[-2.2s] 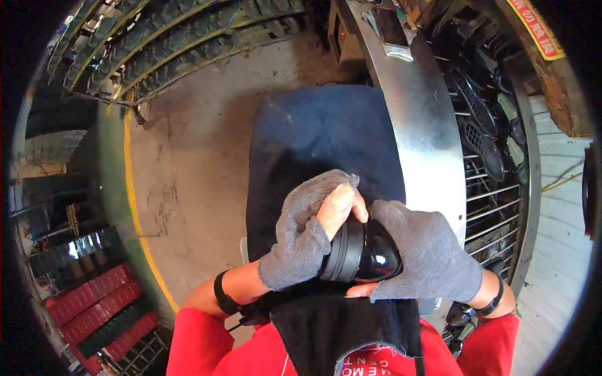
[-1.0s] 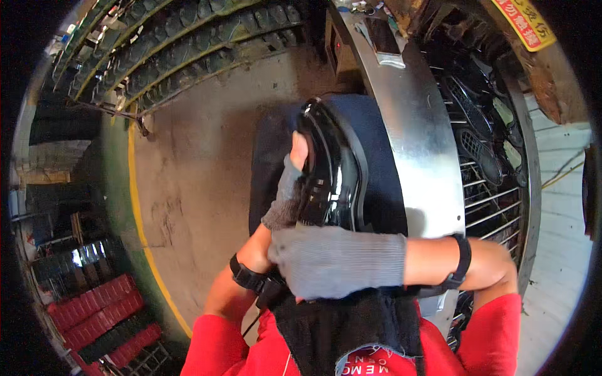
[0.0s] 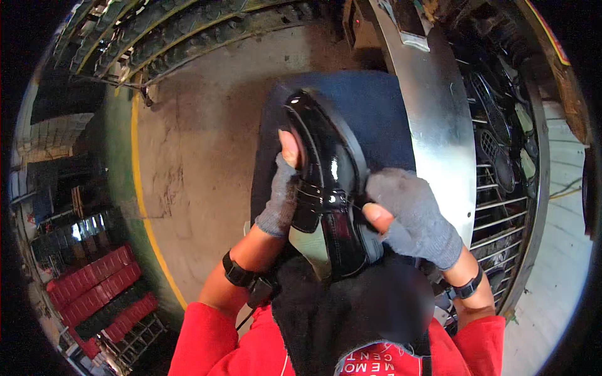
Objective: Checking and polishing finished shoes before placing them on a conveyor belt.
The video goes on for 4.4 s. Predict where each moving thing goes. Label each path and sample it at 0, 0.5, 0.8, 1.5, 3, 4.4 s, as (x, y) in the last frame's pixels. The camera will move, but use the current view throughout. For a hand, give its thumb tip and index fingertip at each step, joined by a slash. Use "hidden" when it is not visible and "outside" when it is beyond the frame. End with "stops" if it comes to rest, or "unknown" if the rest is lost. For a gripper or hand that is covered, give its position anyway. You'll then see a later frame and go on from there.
glossy black loafer on a green last: (329, 186) (334, 179) (347, 179) (360, 183) (480, 170) hidden
black rubber shoe sole: (496, 160) (496, 160) (496, 160) (496, 160) (496, 160) (392, 145)
glossy black loafer upper on a green last: (527, 167) (527, 167) (527, 167) (527, 167) (527, 167) (520, 184)
left hand: (272, 133)/(331, 140) (273, 160)/(326, 135) (313, 181)/(309, 141) (381, 61)/(390, 105) (337, 121)/(353, 125) (346, 158)/(348, 151)
right hand: (366, 215)/(368, 200) (330, 199)/(362, 105) (346, 186)/(355, 90) (402, 148)/(363, 156) (492, 193)/(474, 177) (531, 177)/(521, 176)

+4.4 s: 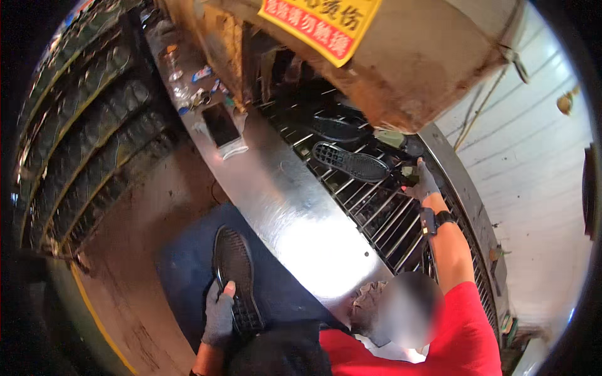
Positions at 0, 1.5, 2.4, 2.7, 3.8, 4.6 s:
black rubber shoe sole: (235, 277) (213, 289) (201, 307) (199, 292) (195, 319) (229, 294)
glossy black loafer upper on a green last: (411, 174) (259, 297) (216, 313) (196, 332) (200, 348) (211, 319)
left hand: (231, 285)/(233, 275) (178, 249)/(199, 230) (152, 265)/(189, 240) (206, 335)/(185, 260) outside/(171, 302) (204, 308)/(214, 276)
right hand: (418, 158)/(409, 165) (292, 260)/(256, 280) (246, 280)/(226, 287) (246, 289)/(228, 298) (280, 276)/(269, 266) (244, 324)/(232, 279)

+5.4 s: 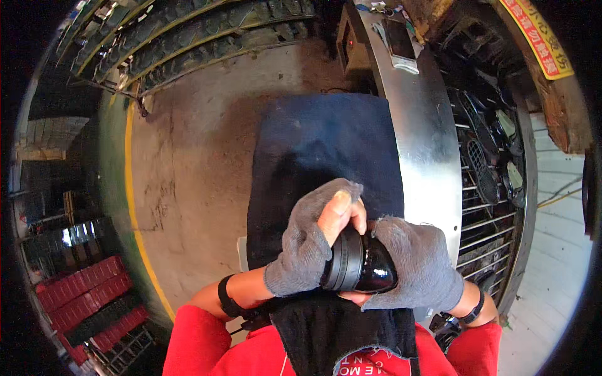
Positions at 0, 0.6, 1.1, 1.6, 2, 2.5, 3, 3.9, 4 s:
black rubber shoe sole: (342, 258) (360, 206) (355, 179) (364, 199) (355, 198) (373, 179) (314, 156) (320, 145) (331, 141)
glossy black loafer upper on a green last: (376, 263) (395, 190) (323, 183) (328, 205) (321, 204) (336, 205) (355, 174) (343, 145) (356, 141)
left hand: (350, 199)/(356, 226) (321, 148)/(346, 167) (296, 136)/(333, 145) (286, 148)/(331, 155) (269, 150)/(325, 160) (295, 189)/(311, 150) (335, 123)/(338, 95) (318, 162)/(319, 143) (323, 165)/(324, 148)
right hand: (352, 304)/(373, 232) (434, 150)/(376, 161) (315, 303)/(325, 273) (362, 214)/(365, 209) (354, 241)/(354, 230) (342, 215)/(366, 129) (390, 173)/(349, 153) (359, 153)/(347, 149) (363, 155)/(353, 152)

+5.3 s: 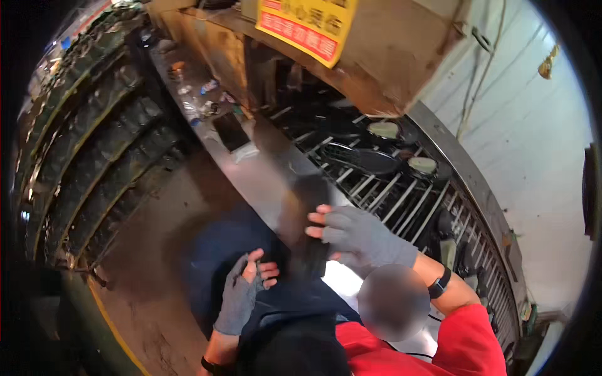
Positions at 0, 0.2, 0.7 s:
black rubber shoe sole: (309, 226) (242, 259) (248, 271)
glossy black loafer upper on a green last: (423, 168) (423, 168) (430, 191)
left hand: (250, 261)/(263, 256) (246, 264)/(246, 256) (247, 275)/(246, 267)
right hand: (332, 258)/(315, 229) (401, 175)/(404, 172) (434, 175)/(427, 178)

